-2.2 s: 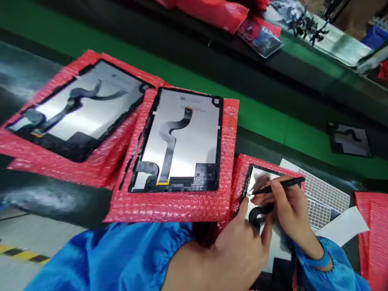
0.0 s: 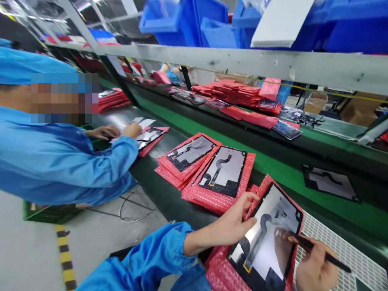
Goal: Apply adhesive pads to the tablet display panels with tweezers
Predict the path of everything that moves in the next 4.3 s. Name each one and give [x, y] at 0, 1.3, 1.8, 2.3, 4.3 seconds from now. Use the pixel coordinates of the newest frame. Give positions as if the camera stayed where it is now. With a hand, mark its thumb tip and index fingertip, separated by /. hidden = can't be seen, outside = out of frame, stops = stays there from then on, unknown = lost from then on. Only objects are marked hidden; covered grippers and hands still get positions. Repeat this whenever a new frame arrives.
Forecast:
black tweezers: [318, 251] hidden hidden [221, 172] [256, 241]
stack of display panels in red bubble wrap: [221, 176] [220, 179] [199, 172] [192, 163] [198, 166]
tablet display panel with flex cable: [330, 183] [330, 183] [330, 183] [330, 183] [258, 175]
red bubble wrap sheet: [385, 289] [385, 289] [385, 289] [385, 289] [252, 256]
left hand: [257, 221]/[259, 201] [193, 193]/[189, 187] [178, 173]/[179, 172] [158, 171]/[144, 169] [233, 180]/[232, 172]
right hand: [318, 243]/[312, 242] [241, 170]/[242, 171] [222, 166]/[220, 169] [223, 158]/[220, 163] [251, 238]/[252, 246]

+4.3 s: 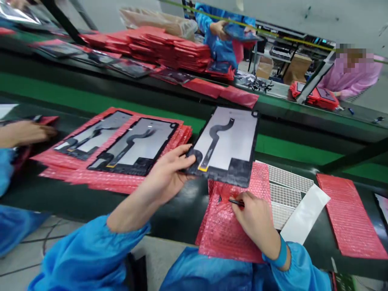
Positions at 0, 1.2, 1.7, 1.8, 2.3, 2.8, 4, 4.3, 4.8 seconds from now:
black tweezers: [236, 202] [279, 190] [279, 191] [275, 191] [290, 183] [281, 180] [278, 179] [279, 179] [296, 178]
tablet display panel with flex cable: [226, 144] [249, 192] [244, 195] stops
red bubble wrap sheet: [235, 214] [241, 200] stops
left hand: [198, 158]/[195, 150] [247, 218]/[261, 204] [251, 214]/[258, 199] [249, 215]/[258, 200] [259, 213]/[261, 204] [261, 213]/[263, 198] [262, 211]/[264, 193] [263, 210]/[264, 192] [265, 210]/[264, 190]
right hand: [231, 202]/[234, 207] [277, 186]/[274, 192] [274, 188]/[272, 195] [275, 187]/[272, 195] [290, 177]/[285, 185] [280, 175]/[276, 182] [277, 174]/[273, 181] [277, 175]/[273, 181] [294, 174]/[290, 177]

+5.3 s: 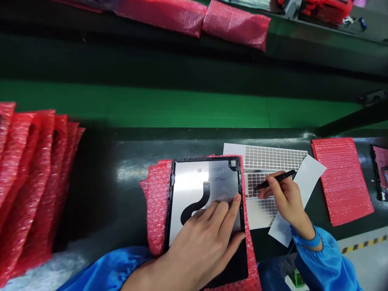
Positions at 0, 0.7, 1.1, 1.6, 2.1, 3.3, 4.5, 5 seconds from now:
black tweezers: [276, 179] [273, 209] [265, 217] [264, 217] [268, 213] [193, 174] [235, 175] [255, 171]
tablet display panel with flex cable: [207, 218] [207, 218] [207, 218] [207, 218] [207, 218] [207, 218] [190, 243] outside
red bubble wrap sheet: [203, 225] [203, 225] [203, 225] [203, 225] [203, 225] [203, 225] [184, 246] outside
left hand: [241, 229]/[239, 196] [242, 232]/[239, 199] [239, 234]/[238, 203] [236, 234]/[239, 204] [233, 235]/[240, 206] [209, 261]/[215, 222] [153, 212]/[156, 219] outside
right hand: [267, 179]/[265, 182] [269, 206]/[265, 209] [259, 218]/[256, 220] [257, 218]/[253, 222] [266, 208]/[261, 213] [177, 172]/[190, 178] [224, 173]/[229, 171] unknown

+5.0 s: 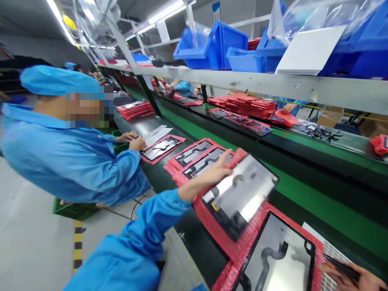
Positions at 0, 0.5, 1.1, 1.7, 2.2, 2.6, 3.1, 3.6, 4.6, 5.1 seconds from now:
black tweezers: [337, 264] [361, 279] outside outside hidden outside [326, 264] [342, 215] [373, 270] outside
tablet display panel with flex cable: [241, 194] [206, 165] stops
tablet display panel with flex cable: hidden outside outside outside outside outside outside [364, 214] [287, 287] [270, 279]
red bubble wrap sheet: [233, 206] [200, 174] [205, 170] stops
red bubble wrap sheet: outside outside outside outside outside outside [274, 284] [274, 263] [268, 290] [260, 288]
left hand: [233, 175]/[232, 153] [213, 151]/[211, 143] [269, 225]/[273, 207] [270, 226]/[273, 215] [272, 226]/[275, 217] [281, 232]/[284, 224] [267, 230]/[267, 207] [272, 241]/[271, 210] [265, 219]/[272, 214] [267, 235]/[266, 212]

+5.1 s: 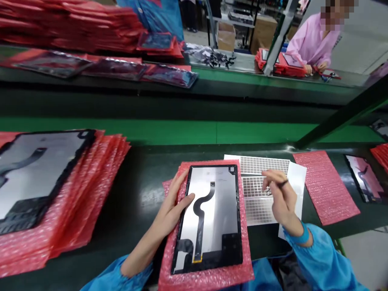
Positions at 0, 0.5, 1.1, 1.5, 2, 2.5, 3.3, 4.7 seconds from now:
black tweezers: [280, 183] [258, 158] [260, 156] [255, 152] [254, 152] [269, 154] [256, 181] [255, 181]
red bubble wrap sheet: [207, 226] [209, 216] stops
left hand: [193, 191]/[187, 170] [220, 192]/[225, 166] [244, 176]/[241, 162] [244, 175]/[241, 163] [244, 175]/[241, 162] [243, 167]/[241, 156] [234, 223]/[237, 201] [234, 222]/[237, 198]
right hand: [274, 186]/[261, 179] [250, 157]/[250, 162] [252, 154]/[252, 159] [251, 149]/[250, 154] [249, 150]/[250, 154] [262, 149]/[260, 154] [251, 181]/[248, 186] [249, 180]/[247, 186]

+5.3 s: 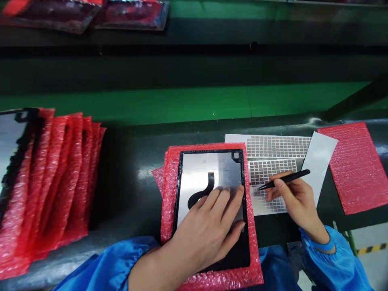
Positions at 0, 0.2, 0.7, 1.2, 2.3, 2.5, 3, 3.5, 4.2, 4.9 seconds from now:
black tweezers: [284, 179] [275, 191] [277, 195] [266, 205] [265, 204] [266, 202] [266, 203] [268, 202] [210, 168] [198, 160]
left hand: [240, 220]/[243, 189] [239, 218]/[244, 188] [239, 219]/[243, 189] [238, 219]/[241, 190] [238, 220]/[243, 191] [238, 219]/[242, 191] [238, 219]/[242, 190] [238, 220]/[245, 189] [219, 242]/[219, 196] [213, 227]/[220, 196]
right hand: [275, 179]/[271, 180] [267, 192]/[263, 195] [268, 197]/[265, 200] [259, 207]/[255, 207] [258, 206]/[254, 208] [258, 205]/[255, 209] [258, 206]/[254, 208] [262, 202]/[258, 209] [195, 171]/[202, 177] [183, 164]/[194, 169]

